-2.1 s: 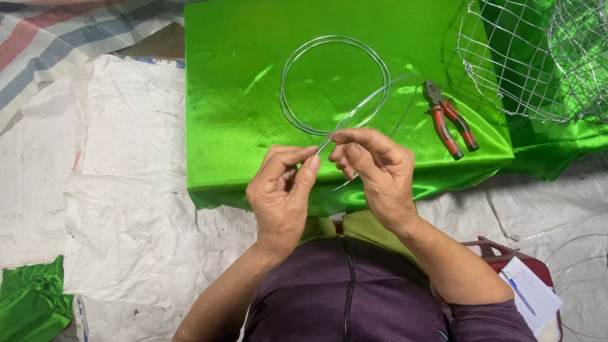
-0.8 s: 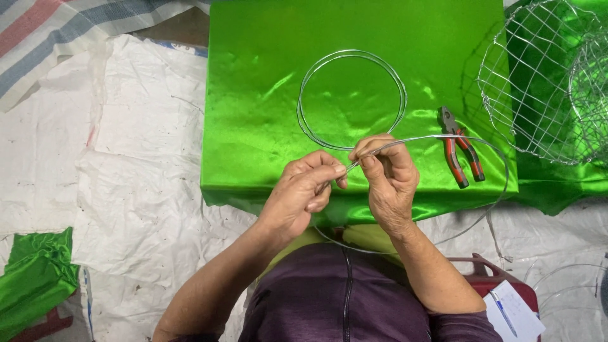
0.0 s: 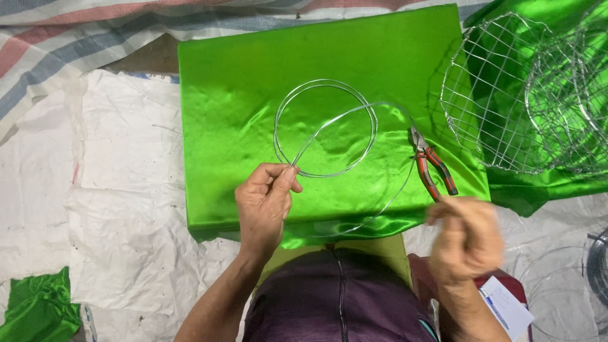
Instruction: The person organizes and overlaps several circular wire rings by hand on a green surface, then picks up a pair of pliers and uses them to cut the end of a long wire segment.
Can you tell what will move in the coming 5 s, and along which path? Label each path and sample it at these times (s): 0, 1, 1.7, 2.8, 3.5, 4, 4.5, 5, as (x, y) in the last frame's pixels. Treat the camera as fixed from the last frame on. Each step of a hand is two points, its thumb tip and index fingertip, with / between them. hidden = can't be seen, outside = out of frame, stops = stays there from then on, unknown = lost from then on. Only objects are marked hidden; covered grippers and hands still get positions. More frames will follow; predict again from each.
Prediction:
large silver wire ring: (351, 167) (322, 150) (332, 131) (370, 238) (357, 139) (348, 138) (329, 127) (329, 127)
left hand: (292, 172)/(299, 173) (308, 181)/(310, 171) (247, 144)/(251, 140) (335, 213)/(338, 215) (276, 146)/(279, 145) (273, 148)/(278, 150) (269, 136)/(272, 141) (269, 134)/(271, 136)
right hand: (440, 207)/(437, 194) (418, 195)/(425, 169) (425, 186)/(439, 166) (370, 201)/(355, 203) (441, 169)/(421, 154) (418, 157)/(409, 147) (389, 137)/(394, 123) (391, 138)/(393, 123)

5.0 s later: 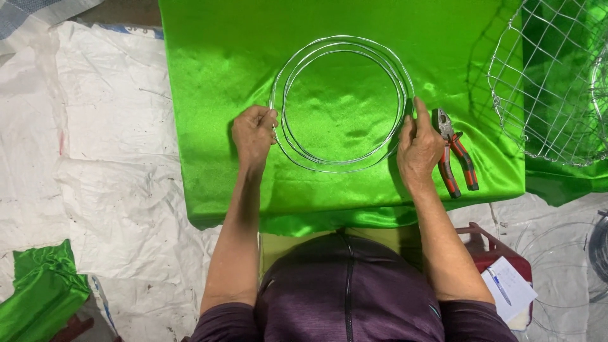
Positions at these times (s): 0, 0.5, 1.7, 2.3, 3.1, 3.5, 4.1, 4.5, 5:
large silver wire ring: (342, 105) (350, 91) (394, 133) (384, 148) (372, 159) (369, 159) stops
left hand: (272, 113)/(275, 115) (268, 121)/(274, 121) (309, 157)/(315, 156) (319, 173)/(314, 156) (316, 182)/(313, 162) (313, 180)/(306, 162) (307, 179)/(300, 166) (304, 178)/(304, 164) (300, 176)/(291, 150)
right hand: (414, 118)/(419, 101) (396, 119)/(420, 98) (341, 157)/(330, 125) (330, 152)/(321, 132) (336, 142)/(333, 126) (319, 163)/(319, 134) (304, 174)/(305, 140) (307, 171)/(306, 133) (305, 166)/(308, 138)

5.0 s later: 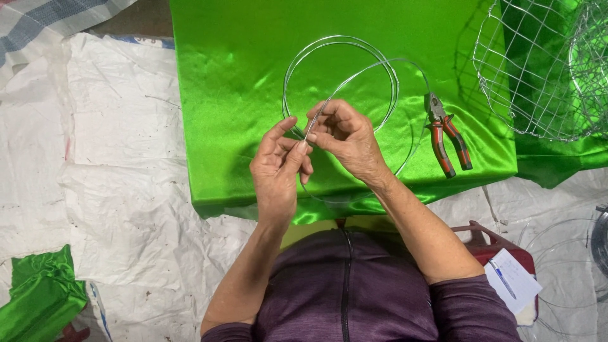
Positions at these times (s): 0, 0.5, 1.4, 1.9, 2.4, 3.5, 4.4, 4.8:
large silver wire ring: (364, 130) (371, 140) (366, 140) (366, 136) (327, 99) (332, 107) (305, 87) (328, 147)
left hand: (302, 144)/(293, 121) (305, 146)/(308, 132) (304, 142)/(309, 137) (302, 138)/(302, 132) (255, 99)/(259, 98) (261, 107)/(265, 105) (243, 108)/(245, 110) (272, 178)/(272, 178)
right hand: (306, 136)/(309, 109) (307, 137)/(313, 113) (309, 125)/(313, 132) (307, 127)/(307, 126) (397, 137)/(414, 116) (393, 134)/(401, 114) (380, 223)/(380, 211) (369, 246)/(377, 223)

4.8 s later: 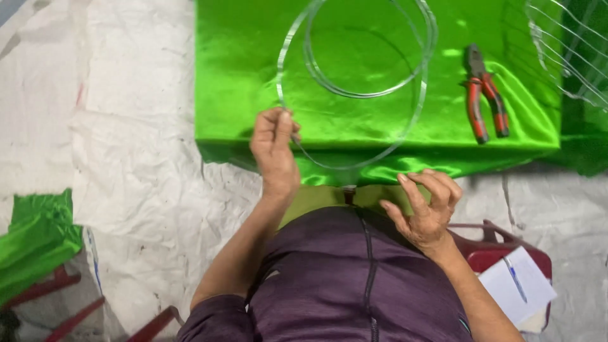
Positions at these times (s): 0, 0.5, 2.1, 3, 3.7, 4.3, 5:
large silver wire ring: (352, 76) (362, 122) hidden (419, 42) (390, 41) stops
long thin crooked wire segment: hidden hidden (202, 75) (129, 69) (347, 37) (256, 161) (248, 162)
left hand: (285, 111)/(285, 112) (295, 144)/(301, 143) (244, 110)/(241, 99) (147, 81)/(135, 76) (217, 162)/(221, 141) (334, 193)/(343, 172) (355, 181)/(371, 177)
right hand: (383, 204)/(396, 177) (360, 202)/(377, 202) unknown

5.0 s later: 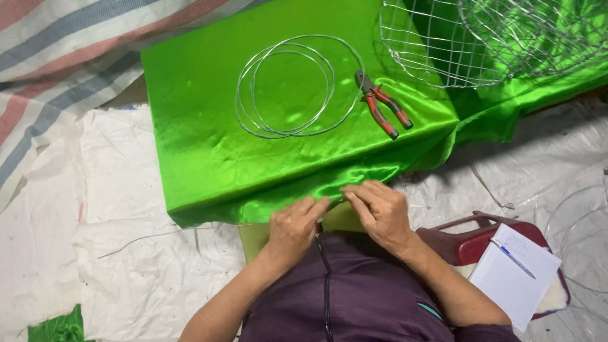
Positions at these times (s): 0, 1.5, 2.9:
large silver wire ring: (308, 85) (305, 76) (305, 220)
long thin crooked wire segment: (228, 224) (196, 126) (196, 126)
left hand: (318, 211)/(330, 202) (244, 79)/(245, 81) (278, 179)/(306, 187)
right hand: (346, 192)/(339, 192) (328, 199)/(321, 191) (332, 180)/(308, 176)

